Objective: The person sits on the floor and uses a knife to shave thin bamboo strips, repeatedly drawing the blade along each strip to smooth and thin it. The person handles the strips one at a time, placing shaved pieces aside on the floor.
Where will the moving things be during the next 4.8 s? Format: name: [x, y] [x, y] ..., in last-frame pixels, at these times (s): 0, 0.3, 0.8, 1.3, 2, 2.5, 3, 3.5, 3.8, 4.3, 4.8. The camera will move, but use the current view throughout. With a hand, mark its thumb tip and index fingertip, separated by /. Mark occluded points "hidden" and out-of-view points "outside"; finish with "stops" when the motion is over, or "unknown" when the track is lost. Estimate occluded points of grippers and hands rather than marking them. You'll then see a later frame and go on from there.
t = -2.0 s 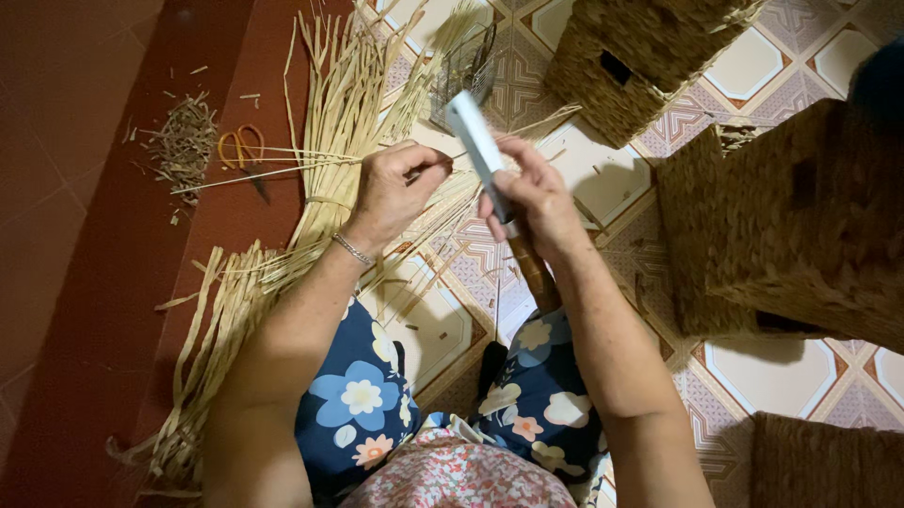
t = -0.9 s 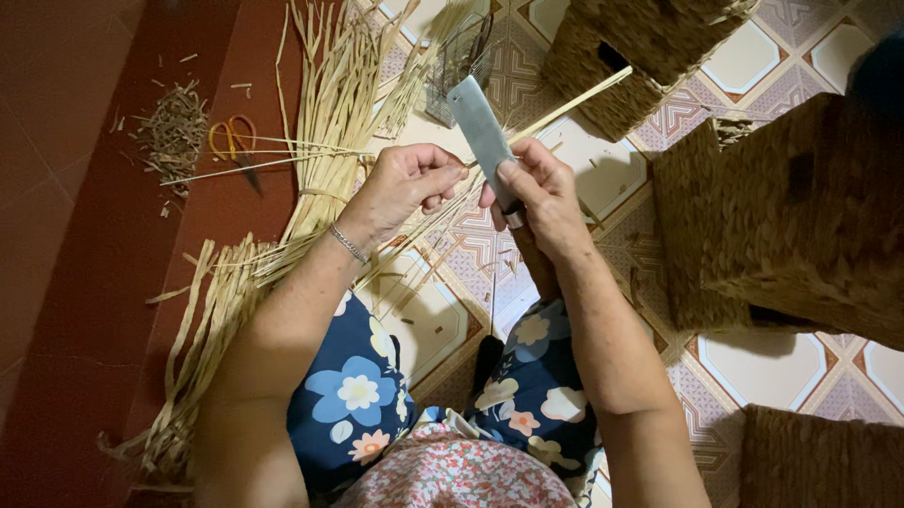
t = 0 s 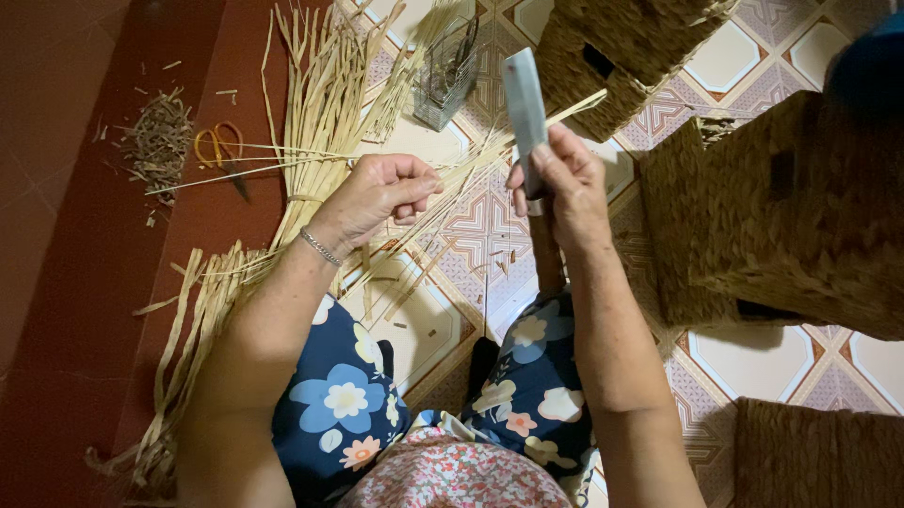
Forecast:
knife with wooden handle: [535, 181] [505, 199] [532, 182] [502, 200] [528, 179] [496, 207] [552, 183] [578, 170] [491, 217] [525, 195] [558, 177]
thin bamboo strip: [487, 154] [477, 157] [472, 159] [454, 169] [490, 149] [496, 155] [508, 156] [505, 147] [512, 148] [511, 155] [493, 159]
left hand: [431, 184]/[434, 189] [434, 179]/[439, 182] [419, 188]/[418, 192] [435, 188]/[435, 183] [426, 189]/[431, 185] [443, 194]/[447, 189] [432, 194]/[434, 190] [409, 169]/[421, 165] [446, 184]/[454, 177] [441, 192]/[441, 192] [422, 195]/[430, 191]
right hand: [538, 144]/[523, 139] [497, 168]/[488, 146] [537, 144]/[532, 138] [500, 166]/[501, 147] [533, 146]/[532, 131] [491, 176]/[487, 165] [558, 150]/[559, 144] [587, 137]/[585, 108] [479, 182]/[473, 170] [527, 162]/[528, 155] [570, 140]/[569, 135]

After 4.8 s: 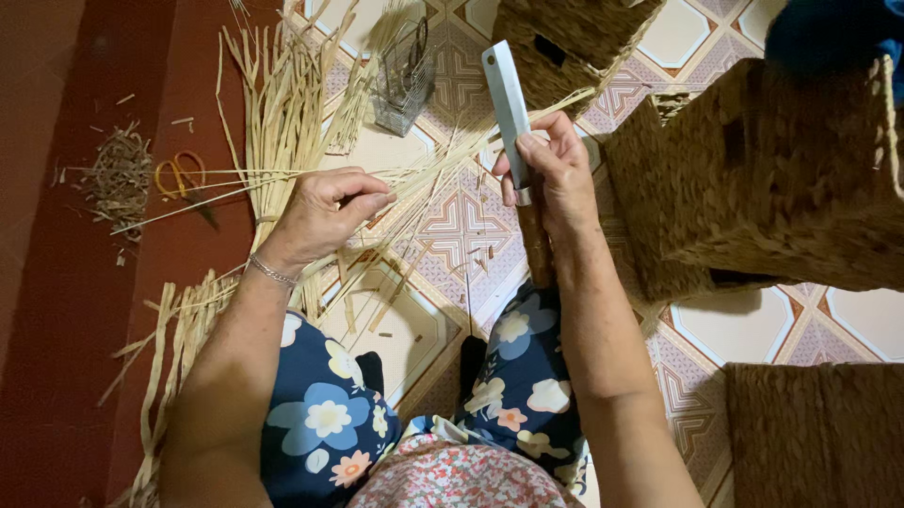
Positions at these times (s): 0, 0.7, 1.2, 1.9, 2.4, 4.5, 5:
knife with wooden handle: [518, 169] [508, 174] [517, 163] [503, 175] [467, 196] [502, 151] [491, 150]
thin bamboo strip: [452, 158] [436, 133] [466, 141] [491, 133] [464, 147] hidden [193, 168]
left hand: [386, 201]/[393, 197] [376, 176]/[379, 176] [392, 182]/[395, 184] [374, 186]/[378, 187] [400, 193]/[404, 194] unknown
right hand: [524, 132]/[524, 127] [505, 147]/[500, 125] [517, 123]/[519, 119] [504, 135]/[502, 136] [461, 158]/[461, 163] [505, 125]/[504, 105] [487, 126]/[491, 106]

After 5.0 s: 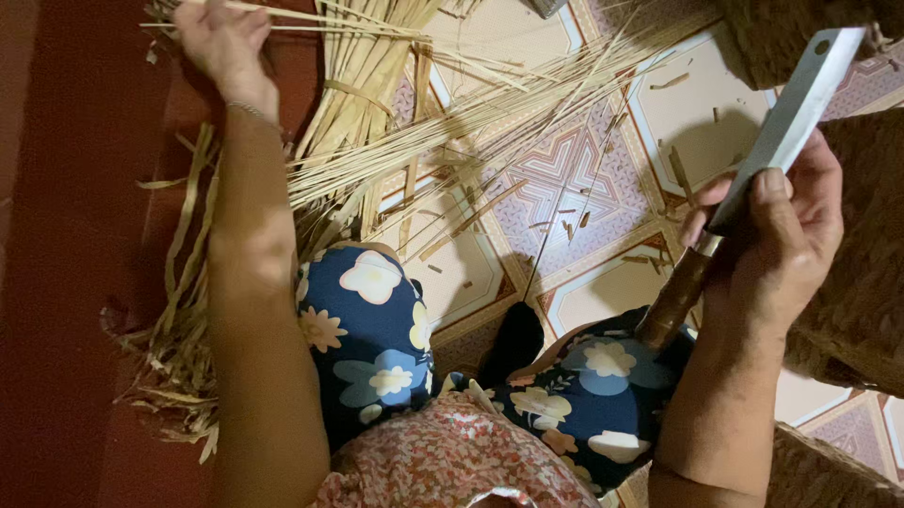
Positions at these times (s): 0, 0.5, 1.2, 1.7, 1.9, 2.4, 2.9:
knife with wooden handle: [744, 198] [731, 177] [734, 197] [748, 199] [757, 204] [769, 207] [784, 208]
thin bamboo strip: [332, 27] [356, 33] [392, 42] stops
left hand: outside [353, 69]/[351, 65] [484, 193]/[483, 192] [484, 184]/[484, 181] [487, 173]/[492, 170] [483, 175]/[482, 175] [479, 164]/[480, 166]
right hand: [769, 171]/[782, 138] [756, 154]/[768, 120] [767, 165]/[781, 136] [787, 169]/[799, 138] [801, 174]/[821, 136] [818, 180]/[848, 132] [829, 185]/[853, 141]

